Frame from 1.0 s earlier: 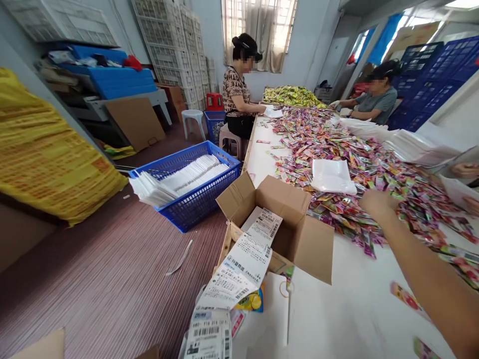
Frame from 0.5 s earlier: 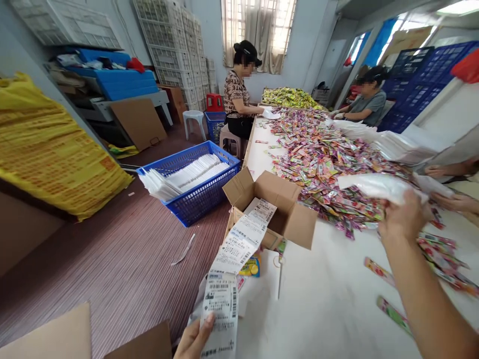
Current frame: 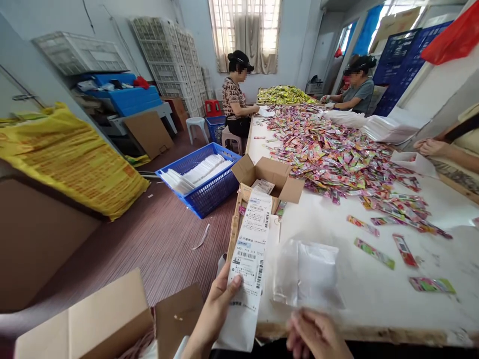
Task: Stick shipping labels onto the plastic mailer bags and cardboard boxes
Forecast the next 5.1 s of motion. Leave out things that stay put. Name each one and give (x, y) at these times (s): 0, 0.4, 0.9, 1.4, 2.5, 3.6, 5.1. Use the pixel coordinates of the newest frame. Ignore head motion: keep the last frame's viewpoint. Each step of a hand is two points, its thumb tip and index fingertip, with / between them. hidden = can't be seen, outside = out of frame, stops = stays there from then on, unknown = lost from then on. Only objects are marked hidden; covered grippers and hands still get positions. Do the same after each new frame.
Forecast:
long strip of shipping labels: (253, 239) (262, 255) (228, 256) (247, 247) (256, 257) (233, 236) (241, 242)
white plastic mailer bag: hidden hidden hidden hidden hidden outside (389, 276)
printed shipping label: (246, 274) (258, 308) (368, 296) (296, 268) hidden hidden hidden
printed shipping label: hidden hidden (228, 271) (246, 282) (255, 299) outside outside
left hand: (242, 276)/(246, 256) (255, 297)/(273, 303) (230, 270)/(239, 269) (249, 278)/(254, 275) (258, 299)/(258, 279) (235, 274)/(239, 274) (235, 278)/(242, 277)

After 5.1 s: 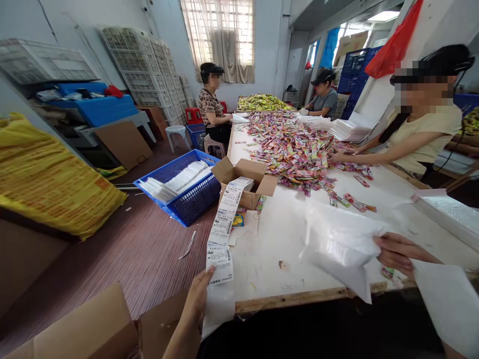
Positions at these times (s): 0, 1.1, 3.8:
white plastic mailer bag: (341, 244) (263, 269) hidden
printed shipping label: (448, 304) (267, 271) hidden
printed shipping label: (219, 264) (219, 265) (215, 274)
left hand: (217, 266)/(223, 265) (215, 264)/(222, 264) (215, 277)/(225, 278)
right hand: (368, 238)/(383, 247) (270, 258)/(266, 252) (361, 268)/(367, 271)

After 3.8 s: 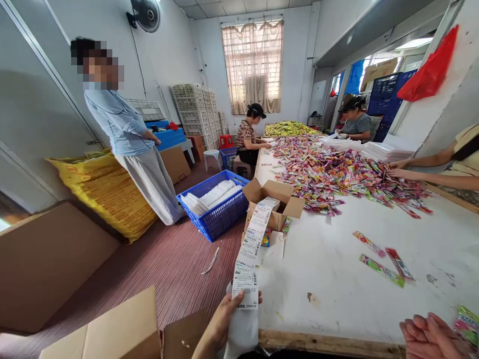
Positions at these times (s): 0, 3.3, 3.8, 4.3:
long strip of shipping labels: (250, 254) (263, 260) (242, 255) (245, 260)
printed shipping label: (245, 287) (265, 294) (282, 287) (294, 282)
right hand: (419, 317)/(429, 323) (280, 315)/(277, 308) unknown

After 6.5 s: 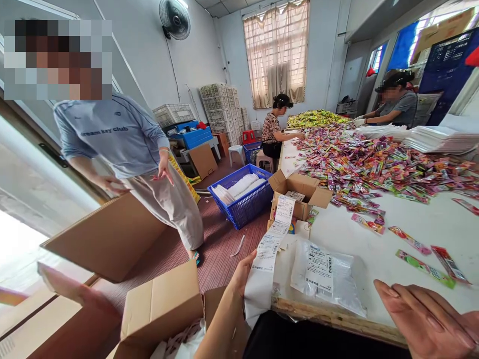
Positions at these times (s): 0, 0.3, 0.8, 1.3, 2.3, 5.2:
white plastic mailer bag: (328, 277) (328, 277) (328, 274) (329, 269) (326, 265) hidden
left hand: (258, 252)/(270, 250) (268, 264)/(268, 252) (269, 270)/(262, 251) (306, 283)/(295, 254) (313, 286)/(305, 255) unknown

